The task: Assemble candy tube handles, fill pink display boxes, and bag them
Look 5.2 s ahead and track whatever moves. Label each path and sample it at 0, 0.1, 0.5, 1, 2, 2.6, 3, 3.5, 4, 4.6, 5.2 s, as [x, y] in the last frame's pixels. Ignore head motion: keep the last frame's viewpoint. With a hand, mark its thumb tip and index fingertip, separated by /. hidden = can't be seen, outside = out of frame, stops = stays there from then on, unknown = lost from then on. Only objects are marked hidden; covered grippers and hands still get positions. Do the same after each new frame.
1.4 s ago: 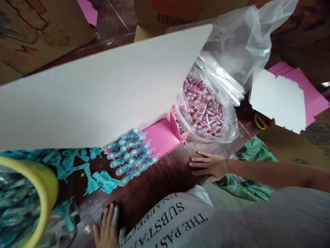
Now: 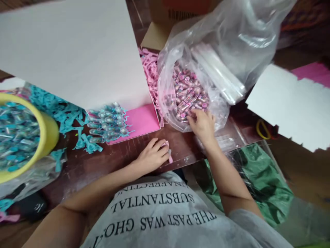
pink handle with candy tubes: [167, 148] [163, 153] [159, 153] [142, 159] [146, 148] [139, 148] [138, 147] [137, 149] [137, 107] [127, 106] [126, 106]
left hand: [163, 154]/[168, 152] [153, 158]/[158, 158] [158, 159]/[157, 148] [141, 166]/[144, 162] [139, 155]/[146, 149] [141, 154]/[141, 152] [139, 152]/[140, 147] [133, 154]/[131, 152] [115, 116]/[121, 109] [114, 118]/[121, 113] [109, 117]/[115, 109]
right hand: [189, 117]/[191, 112] [191, 120]/[192, 113] [165, 153]/[165, 148] [151, 159]/[143, 156] [167, 122]/[169, 120] [149, 148]/[144, 141] [143, 153]/[140, 148] [135, 161]/[133, 143] [133, 109]/[134, 107] [127, 108]/[130, 105] [128, 107]/[128, 105]

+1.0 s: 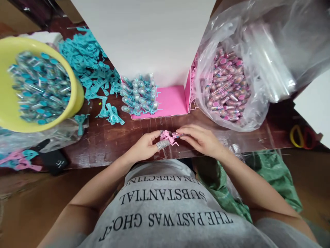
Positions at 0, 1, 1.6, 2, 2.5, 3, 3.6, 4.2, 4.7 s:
pink handle with candy tubes: [168, 137] [171, 128] [168, 125] [168, 123] [171, 124] [170, 83] [158, 80] [159, 79] [161, 78]
left hand: [168, 143]/[170, 140] [166, 132]/[172, 128] [173, 130]/[170, 129] [169, 128]/[170, 123] [167, 127]/[164, 126] [150, 85]/[154, 80] [148, 87]/[153, 85] [146, 84]/[151, 77] [154, 80]/[160, 74]
right hand: [181, 138]/[174, 133] [208, 101]/[204, 101] [188, 124]/[182, 116] [178, 128]/[175, 122] [174, 133]/[171, 115] [167, 82]/[167, 82] [160, 81]/[162, 79] [164, 79]/[161, 77] [167, 77]/[161, 74]

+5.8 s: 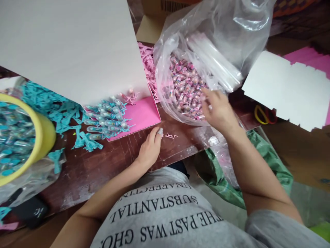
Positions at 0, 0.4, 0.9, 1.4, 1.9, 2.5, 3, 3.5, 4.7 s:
pink handle with candy tubes: hidden [154, 142] [144, 145] [150, 135] [144, 133] [146, 134] [148, 95] hidden [130, 97]
left hand: [157, 138]/[161, 131] [152, 146]/[155, 138] [143, 147]/[149, 146] [150, 142]/[153, 136] [152, 137]/[151, 137] [147, 139]/[148, 134] [132, 116]/[129, 101] [119, 108]/[126, 100] [153, 126]/[157, 122]
right hand: [204, 101]/[201, 90] [167, 142]/[166, 134] [153, 146]/[148, 143] [175, 110]/[174, 106] [162, 131]/[155, 125] [153, 130]/[158, 135] [142, 106]/[140, 98] unknown

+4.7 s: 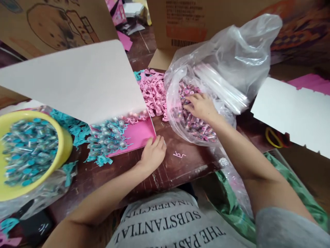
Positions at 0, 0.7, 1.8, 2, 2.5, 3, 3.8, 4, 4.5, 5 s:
pink handle with candy tubes: hidden hidden [147, 157] [164, 163] [154, 167] [153, 165] [148, 157] [147, 158] [143, 161] [145, 163]
left hand: [161, 144]/[165, 140] [172, 155]/[176, 149] [150, 164]/[147, 153] [159, 169]/[159, 163] [151, 169]/[154, 168] [146, 166]/[152, 164] [151, 165]/[150, 159] [149, 165]/[147, 160] [142, 168]/[142, 163] [140, 168]/[139, 164]
right hand: [184, 104]/[184, 97] [201, 128]/[200, 120] [231, 180]/[228, 172] [228, 175]/[227, 167] [157, 168]/[155, 165] [150, 167]/[155, 167] [157, 164]/[153, 158] [153, 165]/[151, 160] [146, 169]/[151, 165] [143, 162]/[155, 173]

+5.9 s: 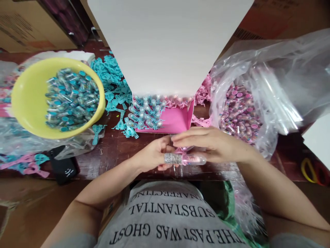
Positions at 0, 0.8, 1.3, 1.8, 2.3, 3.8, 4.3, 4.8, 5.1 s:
pink handle with candy tubes: [185, 156] [172, 102] [167, 103] [170, 104] [175, 105] stops
pink handle with candy tubes: hidden hidden hidden hidden hidden [198, 153] [190, 141] [190, 145] [189, 149]
left hand: [183, 158]/[181, 143] [161, 111]/[160, 111] [159, 108]/[162, 107] [160, 101]/[162, 102] [205, 142]/[208, 134] [193, 150]/[195, 151] [201, 150]/[197, 142] [196, 154]/[193, 150] [187, 150]/[184, 150]
right hand: [193, 157]/[177, 143] [174, 108]/[174, 106] [171, 108]/[172, 101] [172, 102]/[170, 102] [233, 121]/[230, 121] [207, 150]/[206, 158] [231, 131]/[230, 126] [205, 157]/[198, 150] [201, 149]/[199, 156]

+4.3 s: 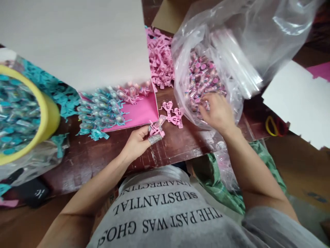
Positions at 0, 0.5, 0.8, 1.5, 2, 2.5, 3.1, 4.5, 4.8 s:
pink handle with candy tubes: [156, 129] [154, 133] [155, 137] [142, 93] [144, 90] [144, 89] [146, 93] stops
pink handle with candy tubes: hidden hidden hidden hidden hidden hidden hidden [164, 134] [155, 128]
left hand: [165, 136]/[163, 128] [159, 141]/[160, 137] [151, 140]/[150, 140] [124, 97]/[135, 96] [134, 93]/[136, 98] [137, 87]/[136, 94] [174, 122]/[178, 121] [154, 134]/[162, 133] [161, 135]/[160, 126]
right hand: [195, 108]/[195, 103] [167, 142]/[159, 137] [160, 135]/[164, 142] [144, 96]/[147, 95] [144, 90]/[144, 84] [148, 85]/[144, 83] [201, 90]/[198, 83] [168, 132]/[167, 133] [192, 102]/[194, 99]

